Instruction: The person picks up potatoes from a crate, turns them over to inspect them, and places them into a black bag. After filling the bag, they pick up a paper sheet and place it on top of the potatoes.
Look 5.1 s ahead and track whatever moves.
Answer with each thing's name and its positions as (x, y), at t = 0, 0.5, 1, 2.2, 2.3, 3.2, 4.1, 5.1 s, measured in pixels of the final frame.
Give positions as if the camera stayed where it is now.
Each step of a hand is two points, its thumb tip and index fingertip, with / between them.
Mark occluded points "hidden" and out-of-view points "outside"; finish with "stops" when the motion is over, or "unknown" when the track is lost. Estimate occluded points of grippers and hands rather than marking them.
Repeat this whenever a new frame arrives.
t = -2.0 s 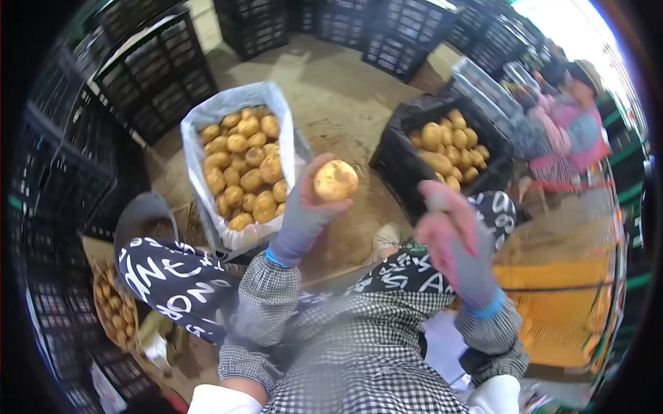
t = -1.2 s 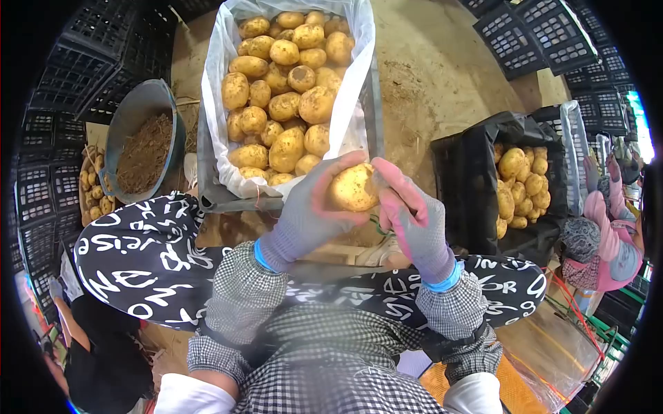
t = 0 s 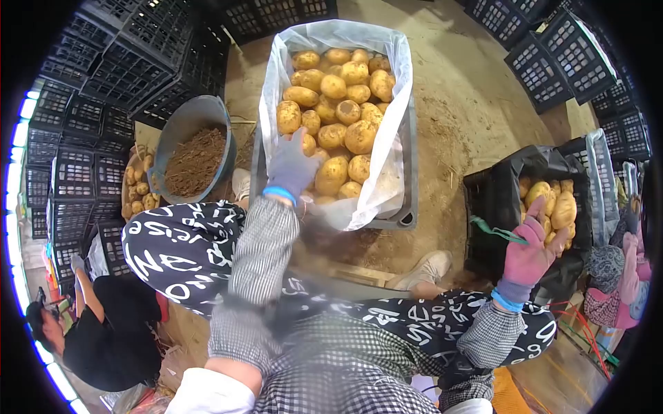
small round potato: hidden (374, 183) (395, 236) (408, 224) (411, 220) hidden hidden hidden
large oval potato: (288, 116) (288, 116) (288, 116) (288, 116) (288, 116) hidden (349, 191) (380, 229)
small knife with green cord: (528, 236) hidden hidden hidden hidden hidden (455, 225) hidden
left hand: (317, 157)/(302, 129) (371, 168)/(382, 181) (384, 210)/(378, 215) (403, 239)/(410, 207) (397, 228)/(403, 202) (379, 106)/(377, 88) (330, 207)/(367, 167) (367, 206)/(389, 217)
right hand: (560, 228)/(540, 197) (426, 226)/(445, 190) (386, 259)/(394, 216) (396, 244)/(416, 196) (399, 235)/(416, 198) unknown

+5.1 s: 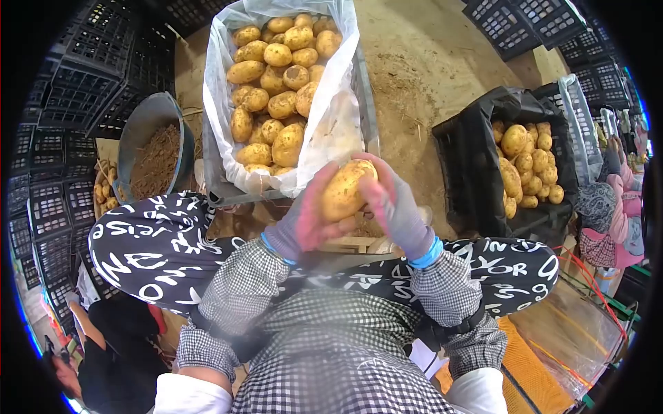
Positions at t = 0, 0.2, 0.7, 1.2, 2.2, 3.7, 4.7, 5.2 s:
large oval potato: (347, 189) (348, 190) (352, 180) (355, 183) (336, 172) (357, 170) (369, 183) (366, 179)
small knife with green cord: hidden hidden hidden hidden (347, 173) (382, 137) hidden hidden
left hand: (326, 166)/(353, 175) (329, 165)/(354, 177) (344, 173)/(347, 152) (341, 172)/(347, 154) (312, 162)/(338, 167) (357, 196)/(339, 140) (349, 168)/(356, 156) (371, 202)/(357, 148)
right hand: (364, 181)/(358, 159) (365, 176)/(356, 161) (387, 162)/(361, 170) (376, 170)/(364, 166) (357, 192)/(348, 159) (358, 203)/(369, 141) (391, 176)/(376, 158) (387, 174)/(374, 153)

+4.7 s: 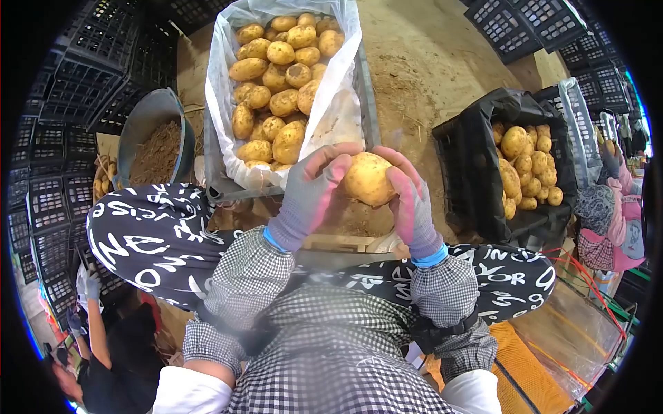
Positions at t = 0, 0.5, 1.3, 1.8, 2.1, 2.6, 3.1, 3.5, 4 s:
large oval potato: (369, 178) (366, 174) (367, 176) (373, 172) (367, 178) (371, 174) (369, 167) (374, 171) (474, 154)
small knife with green cord: hidden hidden hidden hidden hidden (382, 225) (405, 136) (407, 141) (454, 197)
left hand: (350, 161)/(356, 151) (371, 195)/(358, 143) (363, 182)/(357, 144) (366, 189)/(360, 143) (350, 163)/(346, 137) (366, 181)/(356, 137) (370, 196)/(352, 139) (369, 198)/(351, 142) (289, 118)/(287, 93)
right hand: (391, 171)/(376, 154) (387, 168)/(375, 149) (393, 173)/(378, 152) (399, 167)/(381, 150) (401, 168)/(376, 153) (404, 164)/(364, 167) (392, 174)/(396, 142) (399, 178)/(389, 152) (493, 170)/(478, 156)

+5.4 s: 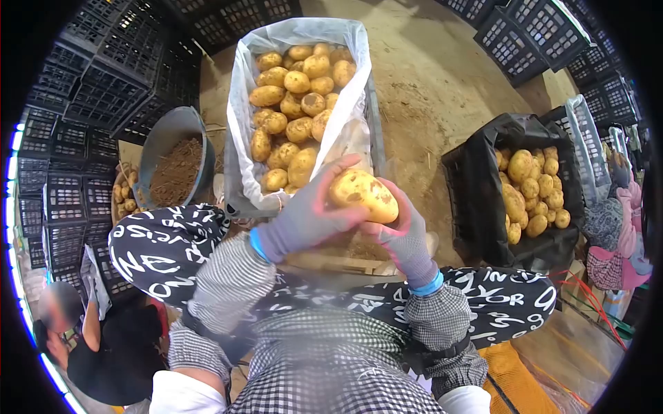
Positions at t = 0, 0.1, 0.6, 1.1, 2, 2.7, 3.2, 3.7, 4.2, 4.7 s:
long potato with brown patches: (364, 196) (365, 198) (364, 192) (368, 187) (364, 186) (362, 185) (360, 185) (381, 198) (367, 198) (366, 195)
small knife with green cord: (390, 174) (392, 173) (406, 170) (361, 199) (377, 186) (366, 193) (364, 193) (397, 218) (401, 174) (412, 170)
left hand: (358, 200)/(358, 167) (359, 202)/(353, 168) (352, 182)/(354, 166) (343, 183)/(349, 171) (345, 183)/(349, 172) (341, 183)/(345, 172) (338, 182)/(348, 171) (358, 203)/(361, 169) (369, 208)/(364, 173) (361, 212)/(358, 159)
right hand: (362, 227)/(378, 180) (361, 229)/(379, 182) (381, 208)/(391, 174) (374, 215)/(372, 186) (378, 205)/(379, 180) (373, 208)/(373, 184) (377, 208)/(380, 183) (405, 199)/(386, 182) (375, 214)/(381, 179) (360, 228)/(393, 171)

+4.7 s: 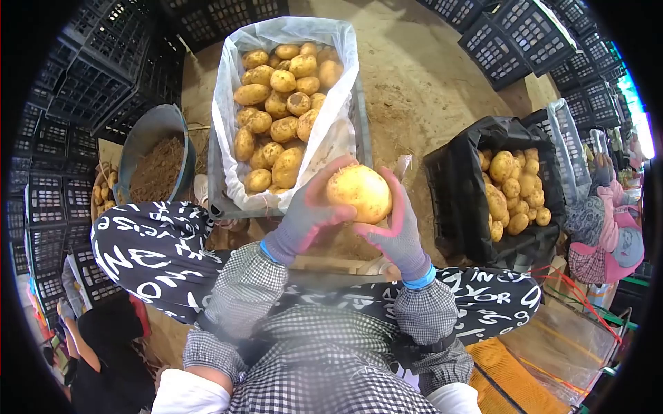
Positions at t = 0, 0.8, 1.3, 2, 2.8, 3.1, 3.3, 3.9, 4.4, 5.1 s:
long potato with brown patches: (358, 194) (370, 198) (370, 200) (507, 180) stops
small oval potato: (258, 180) (258, 180) (258, 180) (292, 187) (347, 198) (348, 203) (355, 207) (429, 183) hidden hidden
very large yellow potato: (287, 167) (287, 167) (287, 167) (287, 167) (287, 167) (287, 167) (287, 167) (287, 167) (304, 172) (337, 183)
small knife with green cord: (402, 170) (419, 199) (447, 199) (479, 200) (390, 184) (385, 187) (384, 184) (418, 218) hidden hidden
left hand: (354, 211)/(349, 158) (357, 202)/(365, 179) (358, 193)/(366, 180) (266, 184)/(262, 174) (359, 213)/(351, 169) (365, 225)/(353, 180) (358, 216)/(355, 181) (274, 115)/(269, 104) (287, 155)/(282, 146) (326, 195)/(335, 159)
right hand: (351, 227)/(383, 170) (366, 220)/(396, 189) (375, 220)/(390, 202) (488, 195)/(488, 178) (355, 229)/(371, 186) (359, 228)/(369, 190) (358, 230)/(368, 190) (425, 193)/(420, 183) unknown

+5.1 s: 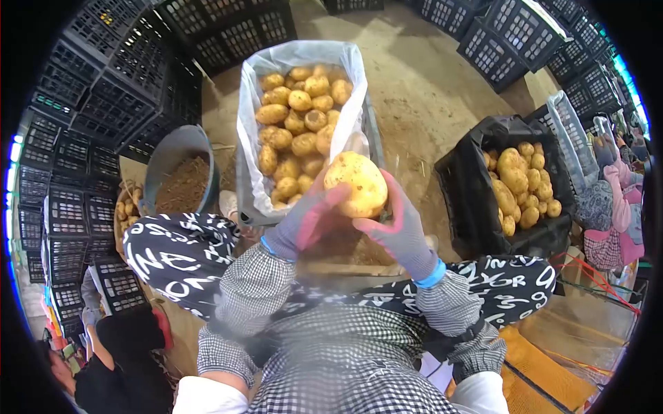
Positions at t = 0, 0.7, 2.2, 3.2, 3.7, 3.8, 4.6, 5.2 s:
very large yellow potato: (355, 185) (369, 198) (366, 194) (378, 196) (392, 196) (388, 194) (387, 200) (507, 195)
left hand: (346, 186)/(352, 161) (347, 170)/(358, 169) (376, 220)/(352, 163) (377, 229)/(361, 163) (367, 198)/(373, 187) (345, 188)/(368, 190) (366, 197)/(370, 170) (404, 208)/(395, 165)
right hand: (361, 224)/(383, 175) (368, 228)/(389, 176) (418, 191)/(416, 173) (391, 214)/(404, 165) (409, 211)/(405, 187) (408, 206)/(402, 186) (393, 205)/(388, 180) (531, 217)/(522, 196)

